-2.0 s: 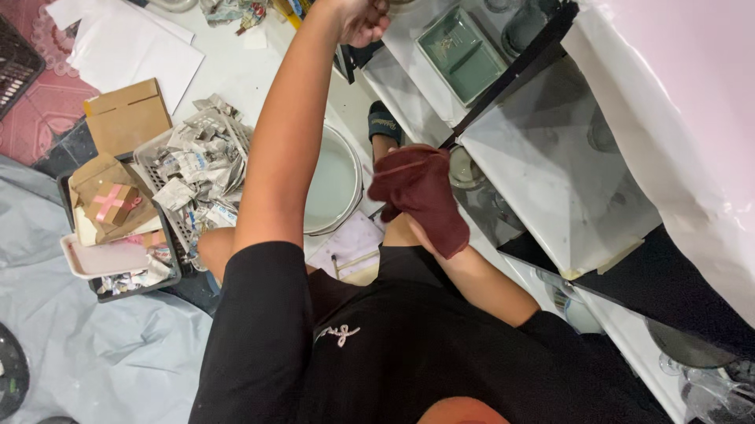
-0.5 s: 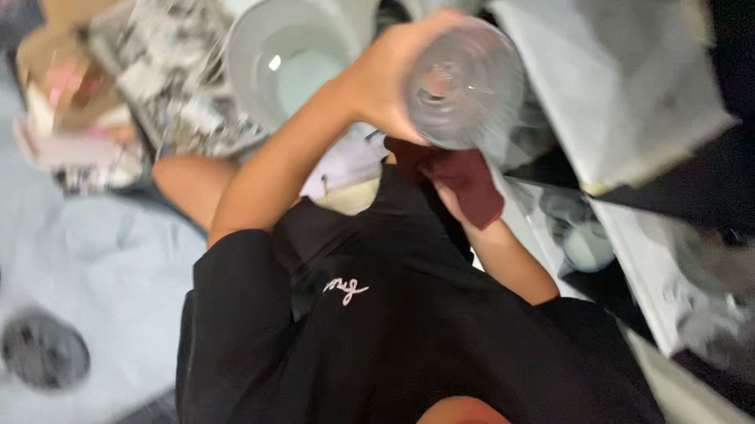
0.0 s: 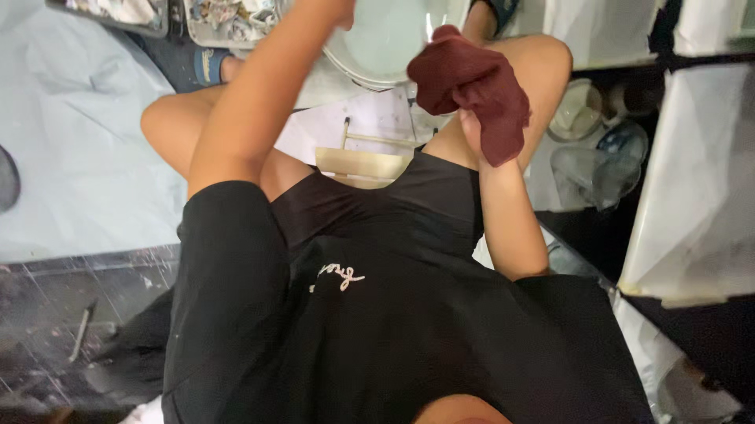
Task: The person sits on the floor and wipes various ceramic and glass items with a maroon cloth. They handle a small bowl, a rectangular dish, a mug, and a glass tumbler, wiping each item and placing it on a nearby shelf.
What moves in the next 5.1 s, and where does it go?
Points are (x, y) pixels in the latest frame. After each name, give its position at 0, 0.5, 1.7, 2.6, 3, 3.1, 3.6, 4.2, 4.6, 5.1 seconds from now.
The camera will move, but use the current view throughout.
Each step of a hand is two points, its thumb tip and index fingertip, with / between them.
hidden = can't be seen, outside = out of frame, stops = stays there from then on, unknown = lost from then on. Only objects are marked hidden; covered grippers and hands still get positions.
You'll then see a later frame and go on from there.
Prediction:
maroon cloth: (474, 88) (474, 56) (424, 104) (424, 60) (410, 63) (413, 57) (428, 140) (363, 129) (381, 126) (389, 113)
tall clear glass tumbler: (470, 58) (392, 24) (377, 91) (401, 31) (383, 34) (384, 31) (400, 102) (350, 114) (359, 95) (288, 82)
right hand: (471, 85)/(469, 53) (470, 59)/(466, 34) (403, 95)/(392, 95) (420, 31)/(400, 44) (404, 44)/(389, 50) (404, 45)/(390, 50) (355, 120)/(348, 119) (353, 144)/(346, 139) (345, 138)/(335, 131) (362, 113)/(347, 97)

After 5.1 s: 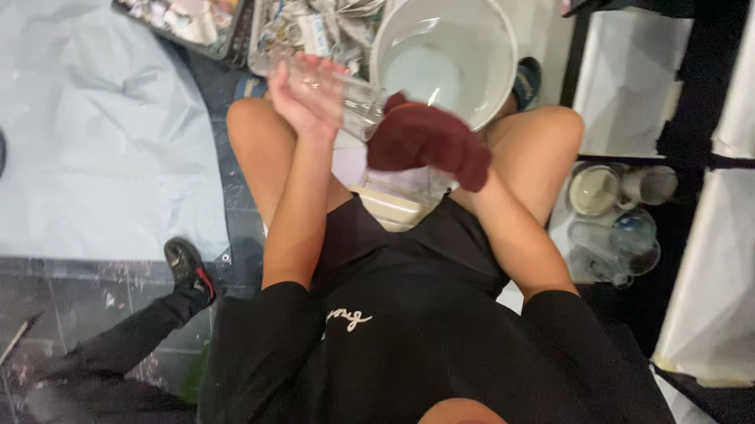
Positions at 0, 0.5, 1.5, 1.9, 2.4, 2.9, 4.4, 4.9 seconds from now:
maroon cloth: (427, 141) (412, 156) (403, 158) (409, 165) (411, 160) (423, 159) (413, 138) (409, 150)
tall clear glass tumbler: (328, 94) (369, 110) (385, 120) (383, 135) (393, 120) (406, 119) (380, 108) (384, 101)
left hand: (280, 66)/(298, 55) (330, 77)/(341, 65) (365, 81)/(387, 77) (348, 94)/(381, 80) (390, 102)/(395, 90) (403, 113)/(408, 86) (356, 89)/(374, 81) (378, 113)/(379, 68)
right hand: (403, 136)/(392, 119) (393, 157)/(372, 124) (386, 181)/(380, 139) (387, 185)/(390, 145) (386, 142)/(384, 116) (427, 118)/(422, 107) (380, 141)/(362, 82) (400, 148)/(388, 119)

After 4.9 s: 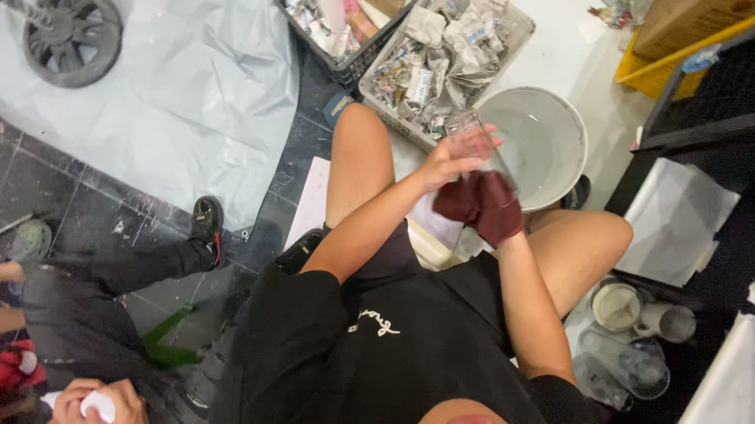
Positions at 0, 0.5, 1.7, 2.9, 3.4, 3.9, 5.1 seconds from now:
maroon cloth: (481, 204) (528, 205) (483, 210) (511, 193) (531, 188) (478, 197) (512, 184)
tall clear glass tumbler: (481, 155) (483, 163) (483, 166) (434, 136) (442, 142) (467, 168) (445, 130)
left hand: (474, 163)/(488, 129) (468, 151)/(479, 139) (476, 165)/(493, 137) (412, 109)/(431, 104) (422, 115)/(440, 111) (466, 140)/(476, 138) (431, 96)/(449, 101)
right hand: (473, 199)/(475, 171) (511, 191)/(522, 175) (462, 202)/(459, 187) (494, 182)/(497, 184) (509, 169)/(514, 163) (457, 204)/(466, 171) (491, 180)/(489, 182)

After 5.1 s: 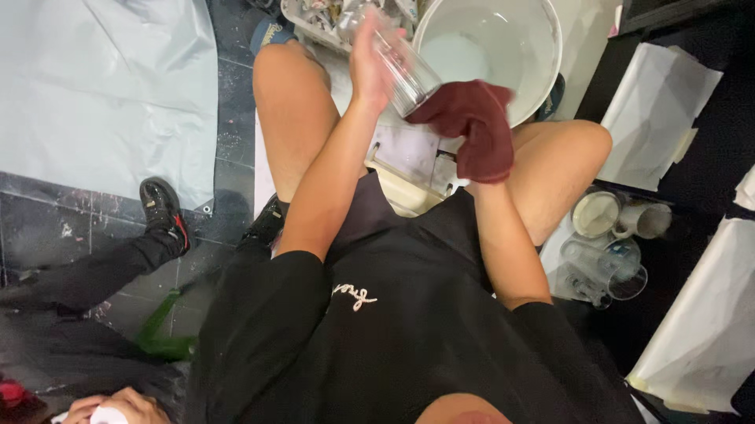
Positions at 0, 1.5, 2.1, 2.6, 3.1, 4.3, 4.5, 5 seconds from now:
maroon cloth: (472, 121) (436, 156) (421, 114) (426, 118) (482, 158) (501, 239) (496, 233) (499, 262)
tall clear glass tumbler: (389, 59) (392, 63) (419, 82) (421, 75) (456, 160) hidden hidden hidden
left hand: (362, 17)/(387, 19) (339, 30)/(392, 14) (398, 53)/(423, 37) (402, 50)/(414, 31) (430, 159)/(443, 153) (552, 194)/(556, 189) (549, 195)/(558, 190) (628, 198)/(634, 189)
right hand: (447, 121)/(445, 124) (434, 175)/(432, 115) (436, 119)/(430, 84) (426, 112)/(425, 89) (460, 183)/(478, 171) (542, 234)/(524, 213) (532, 221)/(515, 199) (532, 281)/(521, 267)

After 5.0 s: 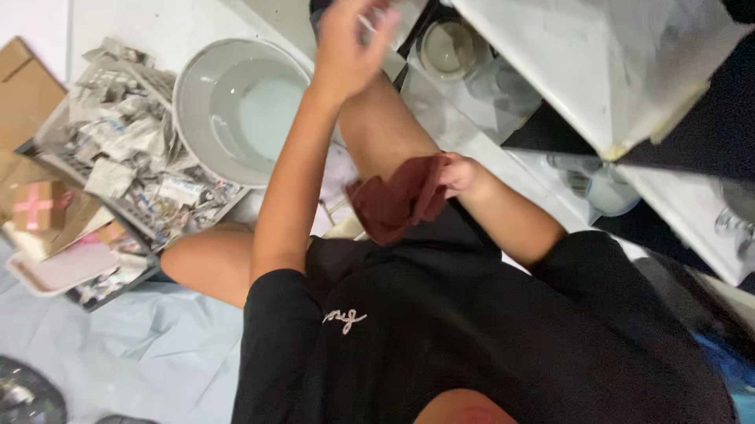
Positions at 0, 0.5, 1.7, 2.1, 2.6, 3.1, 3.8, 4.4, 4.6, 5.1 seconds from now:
maroon cloth: (399, 198) (437, 193) (354, 191) (327, 184) (322, 160) (187, 202) (269, 191) (266, 156) (268, 162) (263, 197)
tall clear glass tumbler: (505, 88) (505, 88) (241, 139) (252, 130) (247, 144) (240, 166) (229, 202) (228, 144) (230, 145) (216, 193)
left hand: (397, 31)/(391, 18) (488, 115)/(478, 46) (184, 132)/(210, 92) (211, 131)/(256, 110) (202, 149)/(235, 126) (241, 187)/(207, 173) (247, 194)/(230, 178) (182, 211)/(144, 213) (187, 191)/(193, 166) (177, 198)/(165, 180)
right hand: (443, 168)/(413, 181) (477, 168)/(453, 166) (382, 152)/(351, 163) (337, 145)/(303, 165) (341, 115)/(305, 128) (213, 196)/(200, 209) (274, 212)/(265, 211) (275, 171)/(264, 162) (271, 180)/(262, 167) (256, 210)/(246, 199)

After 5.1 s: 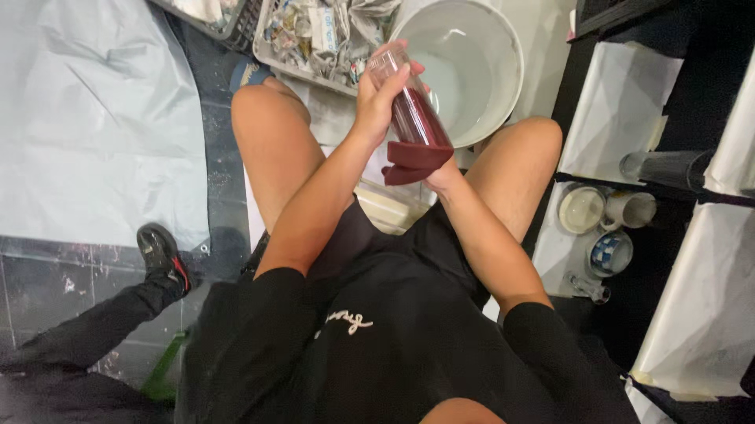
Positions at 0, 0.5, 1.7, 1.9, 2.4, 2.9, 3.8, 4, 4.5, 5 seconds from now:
maroon cloth: (416, 141) (409, 143) (394, 112) (374, 109) (400, 114) (400, 111) (405, 139) (413, 129) stops
tall clear glass tumbler: (407, 97) (393, 91) hidden hidden (390, 75) (384, 82) (392, 96) (391, 96) (389, 92) (369, 97)
left hand: (403, 68)/(403, 41) (385, 58)/(386, 28) (389, 57)/(422, 60) (376, 50)/(402, 59) (399, 65)/(392, 49) (392, 83)/(400, 66) (395, 90)/(405, 80) (410, 87)/(402, 74) (392, 99)/(397, 71) (335, 72)/(354, 46)
right hand: (404, 142)/(400, 123) (399, 147)/(401, 117) (375, 184)/(371, 171) (397, 146)/(387, 136) (398, 147)/(417, 102) (397, 141)/(401, 107) (404, 151)/(398, 122) (402, 148)/(405, 118) (400, 150)/(406, 118) (418, 121)/(404, 112)

